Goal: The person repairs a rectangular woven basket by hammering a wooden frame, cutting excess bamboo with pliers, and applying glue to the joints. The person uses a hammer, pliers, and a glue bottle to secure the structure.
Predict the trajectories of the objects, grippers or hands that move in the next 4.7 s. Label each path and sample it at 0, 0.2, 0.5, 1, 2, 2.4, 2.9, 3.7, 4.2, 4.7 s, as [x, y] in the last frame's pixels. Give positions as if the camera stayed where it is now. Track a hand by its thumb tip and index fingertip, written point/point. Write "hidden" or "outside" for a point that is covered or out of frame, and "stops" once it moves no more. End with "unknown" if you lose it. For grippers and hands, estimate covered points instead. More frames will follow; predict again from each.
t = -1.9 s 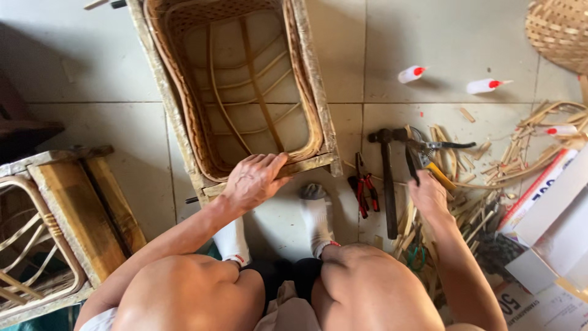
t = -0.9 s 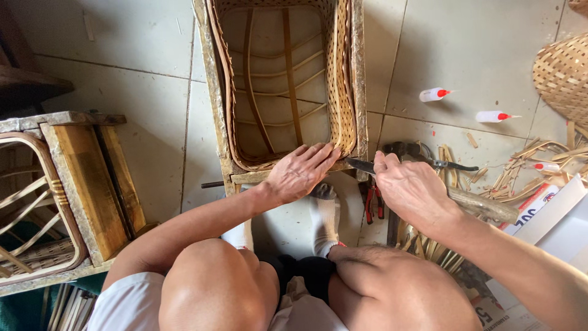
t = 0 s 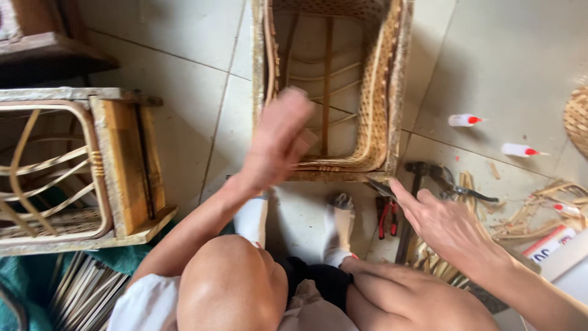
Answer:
knife with long wooden handle: [441, 221] [394, 214] [338, 205] [338, 201] [342, 202] [354, 82] [300, 57] [408, 54] outside outside
left hand: [297, 140]/[295, 110] [241, 136]/[234, 115] [270, 159]/[259, 133] [289, 162]/[262, 129] [289, 159]/[262, 126] [292, 153]/[258, 124] [289, 147]/[253, 119] [297, 116]/[244, 84] [269, 83]/[251, 58] [284, 57]/[235, 28]
right hand: [402, 211]/[391, 174] [361, 215]/[340, 177] [308, 204]/[299, 180] [304, 197]/[306, 181] [309, 204]/[300, 176] [316, 114]/[306, 104] [284, 105]/[296, 98] [363, 57]/[364, 48] outside outside

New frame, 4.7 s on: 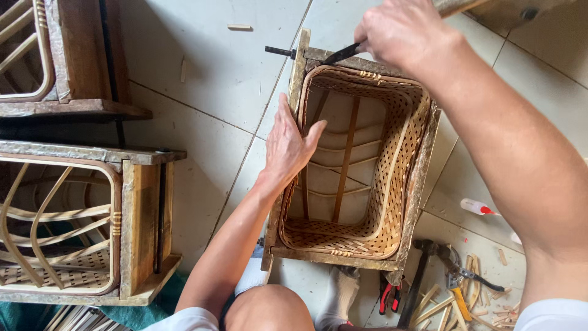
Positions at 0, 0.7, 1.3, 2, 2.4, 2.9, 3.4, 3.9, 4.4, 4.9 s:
knife with long wooden handle: [404, 30] [461, 22] [532, 92] [503, 64] [489, 158] [483, 154] [472, 158] [465, 202] [455, 219] [442, 278]
left hand: [319, 126]/[277, 94] [318, 126]/[282, 90] [378, 92]/[371, 31] [398, 76]/[381, 48] [399, 78]/[399, 34] [413, 167]/[397, 145] [405, 163]/[398, 146] [407, 168]/[396, 146] [405, 169]/[398, 147] [445, 148]/[400, 110]
right hand: [372, 43]/[366, 40] [401, 36]/[403, 31] [478, 81]/[478, 85] [466, 70]/[467, 73] [482, 126]/[474, 136] [461, 122]/[460, 137] [454, 123]/[446, 135] [447, 166]/[439, 179] [441, 186]/[432, 192] [427, 243]/[421, 247]

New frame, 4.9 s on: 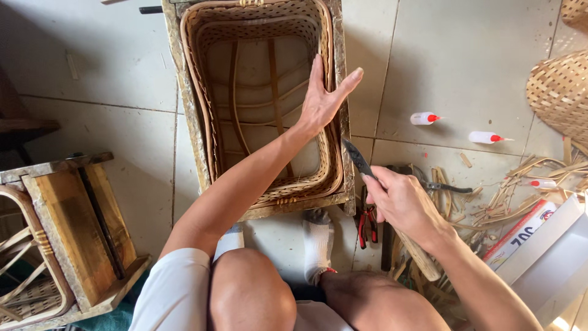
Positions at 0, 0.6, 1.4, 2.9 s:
knife with long wooden handle: [390, 210] [381, 212] [407, 160] [363, 133]
left hand: [359, 78]/[314, 55] [352, 89]/[315, 53] [234, 92]/[148, 67] [197, 141]/[175, 117]
right hand: [365, 181]/[364, 186] [359, 185]/[355, 183] [406, 143]/[404, 142] [354, 142]/[368, 121]

